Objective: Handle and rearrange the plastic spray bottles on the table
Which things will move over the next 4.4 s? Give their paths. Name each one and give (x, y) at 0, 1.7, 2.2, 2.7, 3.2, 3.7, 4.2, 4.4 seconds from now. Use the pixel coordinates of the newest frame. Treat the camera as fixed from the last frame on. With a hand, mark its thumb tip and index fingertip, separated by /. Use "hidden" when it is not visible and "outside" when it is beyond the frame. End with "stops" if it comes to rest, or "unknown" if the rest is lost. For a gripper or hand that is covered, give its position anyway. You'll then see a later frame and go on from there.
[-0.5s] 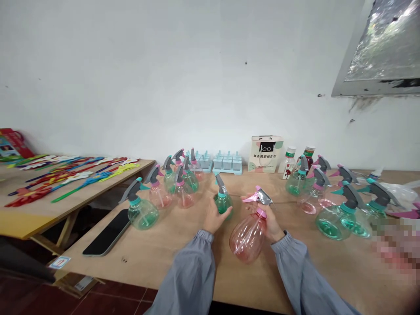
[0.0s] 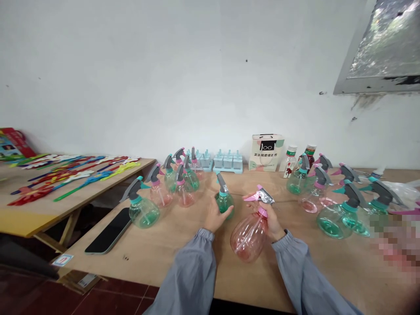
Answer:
pink spray bottle: (251, 232) (378, 250) (375, 247) (372, 242) stops
green spray bottle: (224, 199) (225, 202) (225, 202) (234, 208) (247, 218) (250, 216) (246, 226) (248, 231)
pink spray bottle: (184, 192) (184, 192) (184, 192) (184, 192) (184, 192) (184, 189) (212, 198) (212, 197)
left hand: (231, 207)/(219, 193) (232, 208)/(221, 194) (233, 208)/(221, 194) (238, 215)/(230, 197) (218, 203)/(210, 188) (191, 190)/(175, 183) (219, 201)/(208, 192) (219, 201)/(209, 192)
right hand: (258, 201)/(254, 202) (381, 220)/(414, 219) unknown

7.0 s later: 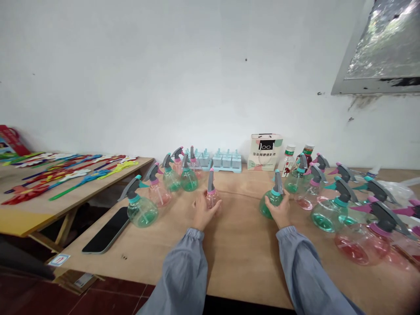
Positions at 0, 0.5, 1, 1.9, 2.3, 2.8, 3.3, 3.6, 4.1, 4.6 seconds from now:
green spray bottle: (272, 200) (277, 183) (276, 182) (278, 178) stops
pink spray bottle: hidden (211, 197) (212, 197) (213, 198) (227, 201) (248, 217) (258, 220) (260, 227) (256, 232) (257, 237)
green spray bottle: (189, 177) (189, 177) (189, 177) (189, 177) (189, 177) (189, 177) (189, 177) (202, 186) (214, 202) (215, 201)
right hand: (265, 197)/(277, 189) (269, 184)/(284, 182) (269, 188)/(287, 184) (272, 184)/(286, 184) (266, 190)/(268, 191) (246, 201)/(249, 186) (260, 192)/(252, 190) (263, 193)/(248, 190) (256, 198)/(245, 198) (255, 201)/(246, 202)

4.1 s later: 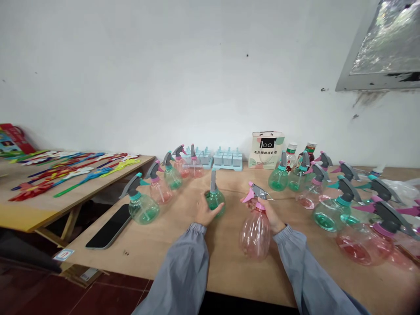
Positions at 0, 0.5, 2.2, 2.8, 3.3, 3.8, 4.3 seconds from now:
pink spray bottle: (256, 230) (256, 234) hidden (289, 194) (284, 186) stops
green spray bottle: (214, 199) (215, 199) (216, 200) (216, 200) (221, 202) (247, 219) (250, 222)
left hand: (222, 203)/(210, 191) (223, 204)/(211, 191) (223, 204)/(211, 191) (223, 204)/(212, 192) (228, 208)/(217, 194) (223, 193)/(224, 186) unknown

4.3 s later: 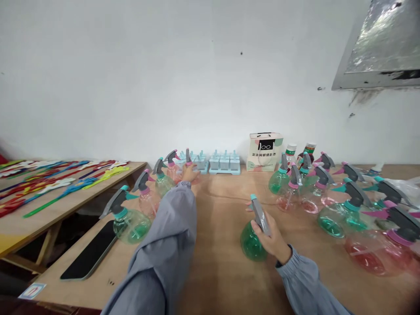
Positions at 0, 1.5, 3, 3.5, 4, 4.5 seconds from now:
green spray bottle: (255, 236) (257, 265) (277, 231) (302, 216) (307, 218) (312, 220)
pink spray bottle: hidden (208, 205) (209, 205) (208, 206) (209, 207) (230, 217)
right hand: (251, 219)/(246, 204) (259, 214)/(249, 219) (288, 203)/(281, 199) (308, 198)/(310, 196) (307, 197)/(309, 194) (266, 223)/(269, 204)

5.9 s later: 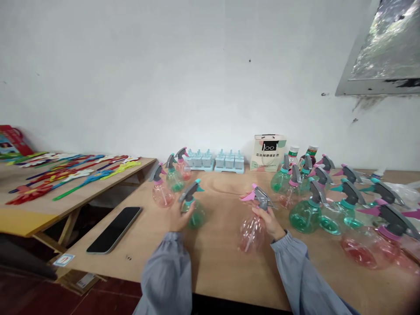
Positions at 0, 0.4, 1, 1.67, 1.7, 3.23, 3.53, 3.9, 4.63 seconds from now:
pink spray bottle: (253, 227) (254, 234) (254, 238) (253, 239) (253, 239) (333, 244) stops
green spray bottle: (193, 210) (211, 206) (211, 206) (211, 206) (211, 206) (217, 208) (233, 213) (238, 216) (248, 223)
pink spray bottle: (162, 192) (162, 192) (162, 192) (162, 192) (162, 192) (162, 192) (162, 192) (162, 192) (196, 198)
left hand: (192, 201)/(190, 197) (213, 201)/(209, 194) (212, 201)/(208, 193) (213, 201)/(209, 194) (213, 201)/(209, 194) (213, 208)/(213, 196) (235, 217)/(233, 201) (187, 194)/(171, 188) (206, 201)/(193, 194)
right hand: (250, 207)/(249, 207) (255, 203)/(248, 200) (254, 206)/(245, 203) (252, 206)/(243, 200) (252, 206)/(244, 202) (316, 268)/(316, 251) (231, 205)/(242, 186) (235, 203)/(237, 191) (251, 198)/(245, 193)

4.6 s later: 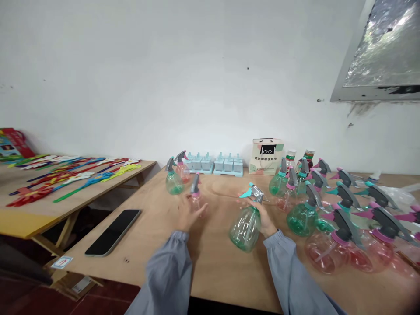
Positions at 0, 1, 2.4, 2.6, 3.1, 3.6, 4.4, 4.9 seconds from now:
green spray bottle: (246, 225) (243, 229) (259, 211) (262, 209) (262, 207) (259, 181) stops
pink spray bottle: (195, 200) (214, 204) (215, 205) (216, 205) (216, 205) (216, 205) (230, 215) (246, 222)
left hand: (205, 203)/(192, 196) (223, 211)/(212, 199) (223, 211)/(212, 198) (223, 211)/(213, 198) (223, 212)/(213, 199) (224, 212)/(213, 199) (237, 227)/(230, 207) (178, 174)/(160, 171)
right hand: (249, 200)/(243, 195) (251, 199)/(242, 201) (256, 197)/(262, 194) (253, 201)/(265, 196) (256, 214)/(271, 205) (256, 185)/(266, 181) (225, 206)/(236, 186) (240, 208)/(242, 194)

